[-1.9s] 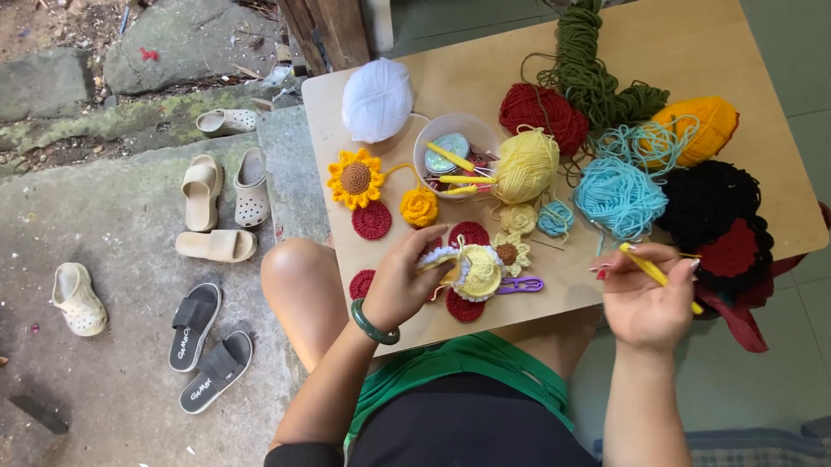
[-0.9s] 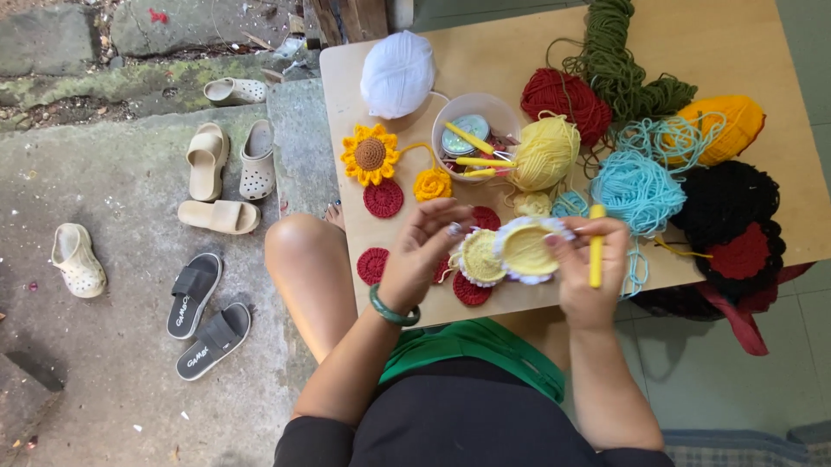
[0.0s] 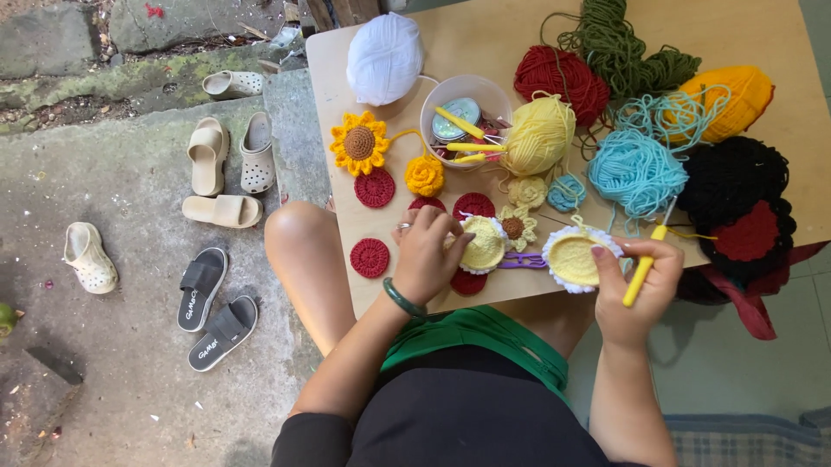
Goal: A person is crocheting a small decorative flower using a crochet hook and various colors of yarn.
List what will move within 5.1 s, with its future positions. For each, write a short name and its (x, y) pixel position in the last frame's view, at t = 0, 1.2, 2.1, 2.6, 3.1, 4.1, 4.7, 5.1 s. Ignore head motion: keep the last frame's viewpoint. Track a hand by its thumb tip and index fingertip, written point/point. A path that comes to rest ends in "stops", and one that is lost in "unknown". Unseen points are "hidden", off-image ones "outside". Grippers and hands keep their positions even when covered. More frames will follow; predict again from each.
yellow-handled crochet hook: (645, 259) (498, 220) stops
pale yellow crocheted round with white frill: (579, 258) (586, 208) (601, 250) stops
pale yellow crocheted round with white frill: (480, 244) (481, 244) (475, 244) (475, 244) (475, 244) (464, 252) (471, 260) (466, 260)
thin metal yarn needle: hidden hidden hidden (583, 284) (526, 314) (494, 271) (494, 265) (487, 264)
left hand: (471, 235)/(457, 236) (480, 259)/(475, 247) (435, 278)/(435, 271) (445, 282)/(444, 275) (437, 252)/(438, 248) (451, 259)/(435, 256) (477, 263)/(475, 246) (468, 251)/(470, 243)
right hand: (601, 245)/(632, 250) (551, 226)/(558, 217) (558, 291)/(548, 283) (560, 293)/(555, 293) (525, 314)/(523, 308) (503, 276)/(500, 271) (501, 266)/(499, 262) (497, 266)/(495, 260)

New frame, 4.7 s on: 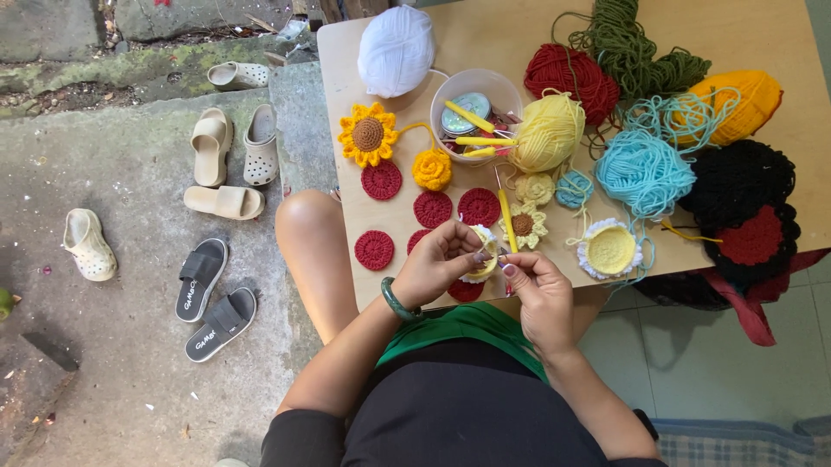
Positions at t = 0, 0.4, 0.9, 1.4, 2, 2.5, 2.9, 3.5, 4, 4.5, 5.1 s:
pale yellow crocheted round with white frill: (478, 254) (473, 254) (472, 254) (473, 246) (476, 242) (477, 239) stops
thin metal yarn needle: (500, 261) (493, 259) (482, 260) (474, 254) stops
left hand: (483, 258)/(481, 241) (474, 246)/(476, 238) (470, 245)/(475, 240) (459, 233)/(470, 245) (465, 234)/(476, 246) (462, 235)/(471, 246) (460, 236)/(470, 251) (463, 238)/(472, 250) stops
right hand: (507, 262)/(505, 258) (502, 261)/(501, 256) (490, 264)/(489, 260) (477, 261)/(475, 257) stops

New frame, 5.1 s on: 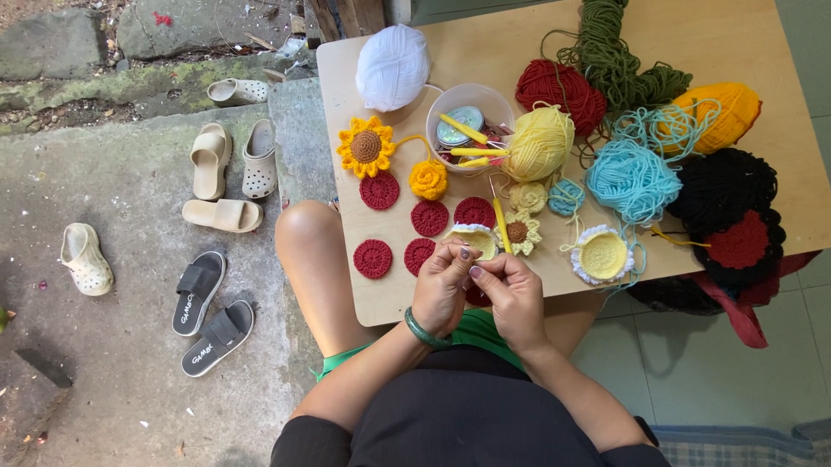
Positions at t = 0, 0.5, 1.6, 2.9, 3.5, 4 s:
thin metal yarn needle: (473, 263) (476, 263) (470, 272) (460, 279) (462, 278) (467, 275)
left hand: (466, 246)/(476, 255) (468, 245)/(480, 251) (458, 251)/(474, 262) (453, 276)/(454, 276) (451, 281)/(452, 279) (444, 282)/(440, 263)

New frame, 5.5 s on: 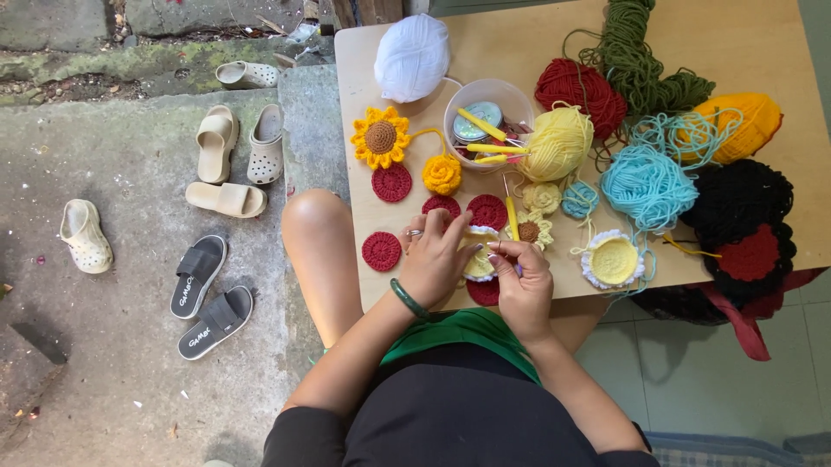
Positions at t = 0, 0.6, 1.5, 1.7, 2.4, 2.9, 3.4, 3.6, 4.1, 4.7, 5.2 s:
thin metal yarn needle: (487, 245) (499, 264) (489, 255) (489, 255) (489, 259) stops
left hand: (477, 246)/(470, 215) (462, 245)/(481, 244) (475, 252)/(468, 222) (476, 254)/(467, 224) (478, 254)/(470, 225) (480, 254)/(471, 225) (480, 256)/(473, 226) (480, 257)/(473, 227) (481, 259)/(474, 229) (483, 258)/(475, 227) (480, 255)/(479, 223)
right hand: (490, 252)/(491, 246) (499, 274)/(504, 264) (499, 275)/(492, 257) (500, 276)/(493, 257) (497, 274)/(490, 257) (499, 274)/(493, 258) (497, 273)/(494, 262) stops

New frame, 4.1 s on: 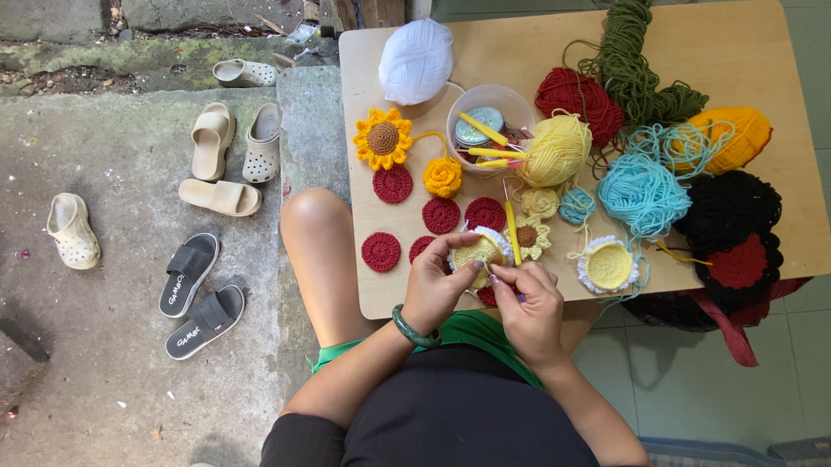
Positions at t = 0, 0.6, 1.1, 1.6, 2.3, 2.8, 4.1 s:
left hand: (480, 263)/(473, 233) (482, 262)/(474, 231) (479, 259)/(479, 228) (477, 257)/(478, 228) (481, 267)/(489, 240) (483, 263)/(486, 231) (485, 266)/(483, 233)

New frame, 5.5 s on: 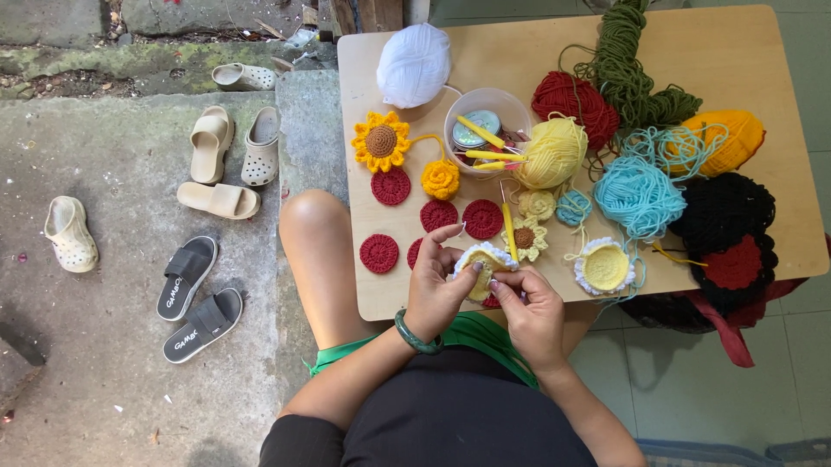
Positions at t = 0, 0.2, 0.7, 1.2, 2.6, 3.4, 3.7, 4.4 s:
left hand: (479, 268)/(458, 226) (476, 267)/(470, 236) (476, 267)/(476, 241) (482, 271)/(481, 246) (488, 274)/(489, 249) (486, 273)/(488, 249) (486, 273)/(488, 249) (484, 276)/(487, 256)

